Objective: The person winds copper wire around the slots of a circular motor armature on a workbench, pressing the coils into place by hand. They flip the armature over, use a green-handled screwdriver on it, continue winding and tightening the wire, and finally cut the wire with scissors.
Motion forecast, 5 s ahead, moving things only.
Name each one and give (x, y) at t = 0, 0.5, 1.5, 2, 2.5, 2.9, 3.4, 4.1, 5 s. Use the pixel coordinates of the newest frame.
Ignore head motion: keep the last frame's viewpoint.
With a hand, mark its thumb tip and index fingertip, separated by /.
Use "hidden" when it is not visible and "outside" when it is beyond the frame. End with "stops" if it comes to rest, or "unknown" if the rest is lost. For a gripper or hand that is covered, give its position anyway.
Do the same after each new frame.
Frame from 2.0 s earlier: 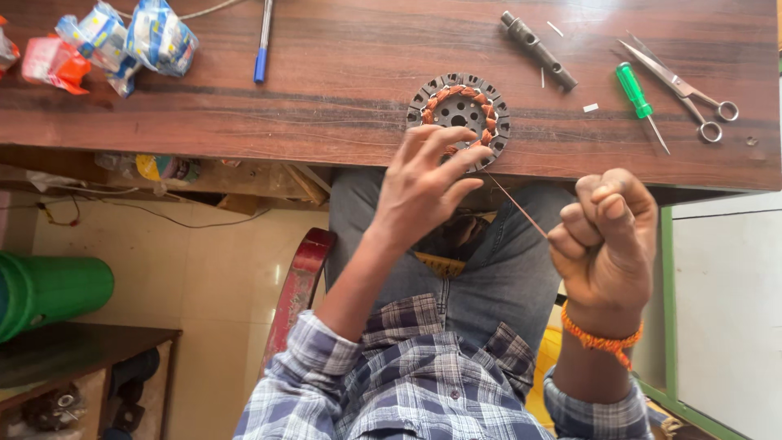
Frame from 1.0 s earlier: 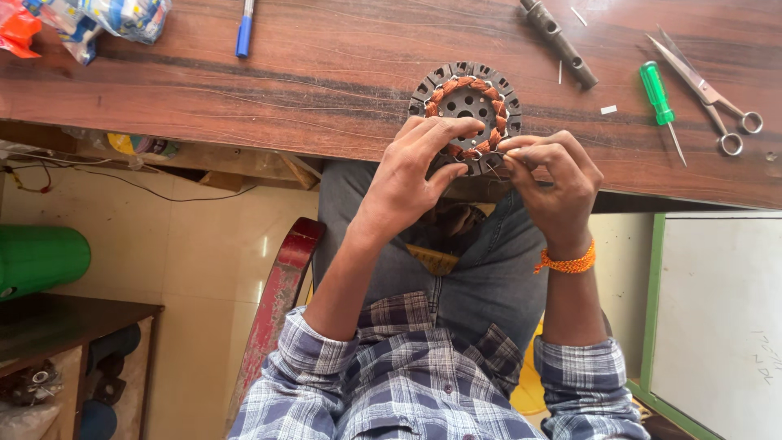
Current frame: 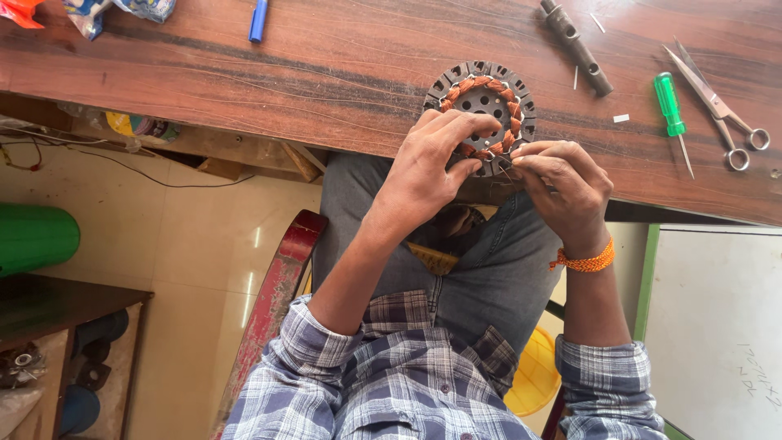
thin copper wire: (510, 167) (503, 165) (504, 165) (504, 168) (505, 166) (506, 166) (507, 165) (509, 167) (493, 171)
right hand: (514, 163)/(519, 159) (512, 154)/(507, 144) (510, 148)/(514, 142) (508, 151)/(515, 145) (509, 153)/(514, 148) (513, 153)/(517, 148) (512, 151)/(514, 148) (513, 150)/(515, 145) (497, 157)/(492, 144)

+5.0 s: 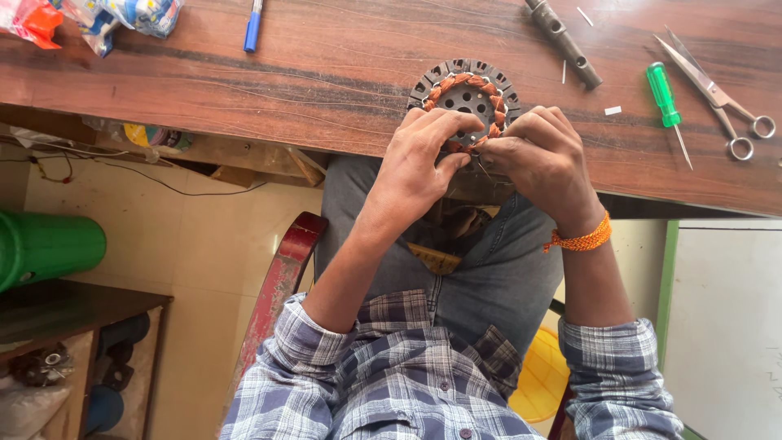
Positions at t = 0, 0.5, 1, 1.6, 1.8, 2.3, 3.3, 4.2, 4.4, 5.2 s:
round motor armature with copper coils: (463, 115) (463, 116) (462, 115) (463, 115) (463, 114) (461, 115) (459, 115) (469, 113) (467, 112) (445, 95)
thin copper wire: (485, 169) (495, 166) (489, 156) (483, 159) (482, 160) (483, 160) (481, 163) (525, 182) (485, 200) (503, 168)
left hand: (467, 159)/(478, 125) (468, 158)/(476, 125) (472, 157)/(486, 135) (472, 158)/(480, 144) (467, 160)/(479, 139) (471, 158)/(479, 143) (468, 157)/(471, 148) (486, 148)/(487, 141) (486, 150)/(486, 143) (460, 135)/(464, 126)
right hand: (489, 155)/(482, 142) (505, 152)/(511, 140) (505, 146)/(501, 135) (495, 155)/(495, 143) (498, 152)/(497, 140) (501, 152)/(500, 140) (503, 175)/(511, 142) (564, 208)/(568, 175) (497, 279)/(479, 221) (546, 190)/(574, 176)

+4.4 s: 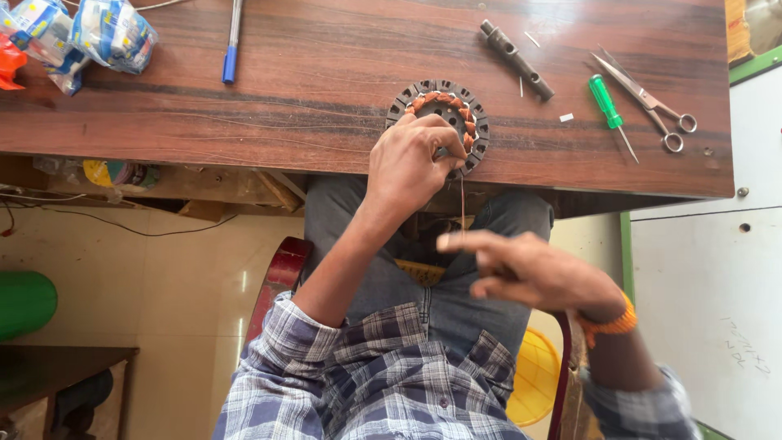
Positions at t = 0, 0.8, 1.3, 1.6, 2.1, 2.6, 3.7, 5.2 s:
round motor armature with copper coils: (437, 128) (416, 114) (395, 109) (396, 118) (396, 133) stops
thin copper wire: (463, 208) (476, 177) (453, 174) (470, 163) (481, 187) (504, 189) (431, 228) (432, 211)
left hand: (458, 162)/(458, 156) (433, 150)/(436, 141) (415, 140)/(418, 130) (422, 159)/(423, 119) (423, 169)/(424, 129) (466, 198)/(482, 166) (464, 312)/(461, 301) (458, 256)/(457, 253)
right hand: (482, 281)/(459, 228) (517, 193)/(540, 179) (482, 212)/(489, 221) (505, 189)/(509, 202) (510, 211)/(511, 218) (544, 205)/(548, 194) (501, 236)/(501, 215) (566, 221)/(554, 209)

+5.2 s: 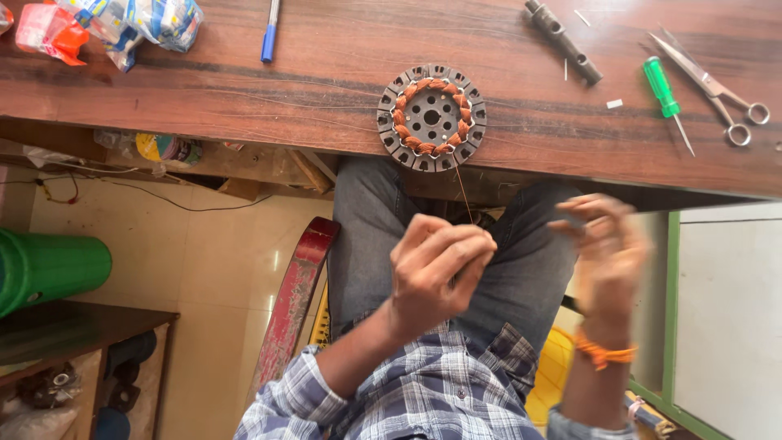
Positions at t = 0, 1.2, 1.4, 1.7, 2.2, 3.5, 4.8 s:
thin copper wire: (464, 198) (483, 237) (480, 227) (498, 198) (501, 189) (478, 144) (466, 145)
left hand: (488, 246)/(487, 243) (463, 244)/(474, 229) (447, 216)/(452, 206) (428, 161)/(426, 144) (456, 157)/(452, 141) (452, 191)/(433, 112) (472, 158)/(446, 123)
right hand: (609, 217)/(596, 203) (494, 244)/(499, 228) (503, 238)/(512, 226) (575, 235)/(570, 238) (607, 215)/(601, 223) (485, 115)/(489, 121) (467, 140)/(468, 132)

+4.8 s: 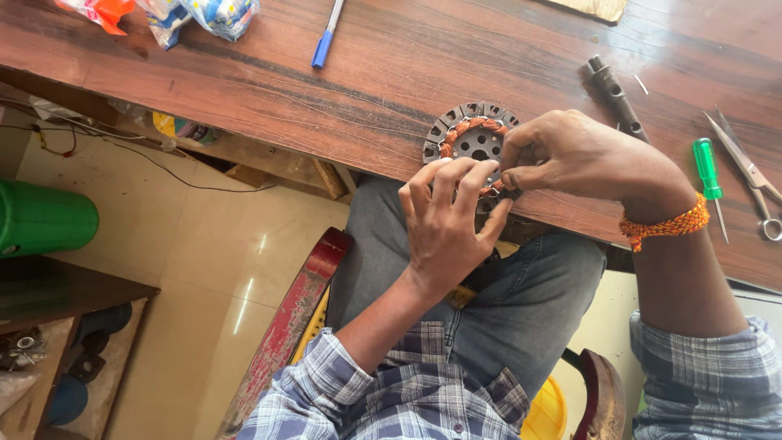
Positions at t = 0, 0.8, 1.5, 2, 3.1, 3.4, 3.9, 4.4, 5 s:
thin copper wire: (503, 187) (500, 186) (542, 182) (530, 211) (512, 230) (564, 182) (564, 187) (558, 208) (535, 236)
left hand: (507, 200)/(491, 163) (496, 195)/(491, 186) (499, 197)/(488, 189) (502, 197)/(490, 192) (511, 191)/(511, 187) (516, 190)/(513, 186) (520, 200)/(516, 195) stops
right hand: (506, 182)/(507, 173) (506, 183)/(502, 170) (547, 233)/(547, 196) (556, 246)/(557, 223) (534, 297)/(504, 249) (600, 205)/(596, 172) (599, 222)/(616, 176) (582, 243)/(596, 224) (549, 306)/(540, 274)

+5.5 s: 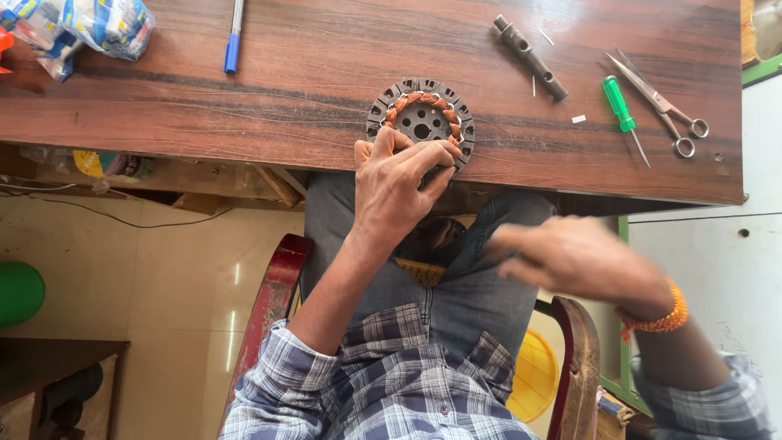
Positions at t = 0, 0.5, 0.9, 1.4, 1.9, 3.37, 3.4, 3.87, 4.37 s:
thin copper wire: (478, 203) (478, 204) (482, 173) (472, 143) (465, 142) hidden hidden hidden hidden
metal scissors: (661, 104) (661, 104) (661, 104) (661, 104) (661, 104) (661, 104) (661, 104) (662, 117) (676, 258)
left hand: (453, 170)/(451, 163) (453, 171)/(447, 166) (435, 171)/(432, 162) (427, 172)/(428, 161) (431, 165)/(430, 158) (425, 186)/(430, 123) (420, 185)/(429, 120) (391, 179)/(406, 94) (393, 155)/(395, 82)
right hand: (509, 266)/(494, 236) (503, 263)/(490, 233) (517, 207)/(528, 176) (490, 174)/(503, 121) (475, 187)/(490, 130) (704, 135)/(706, 131) (697, 129)/(703, 122) (635, 130)/(654, 98) (742, 182)/(733, 161)

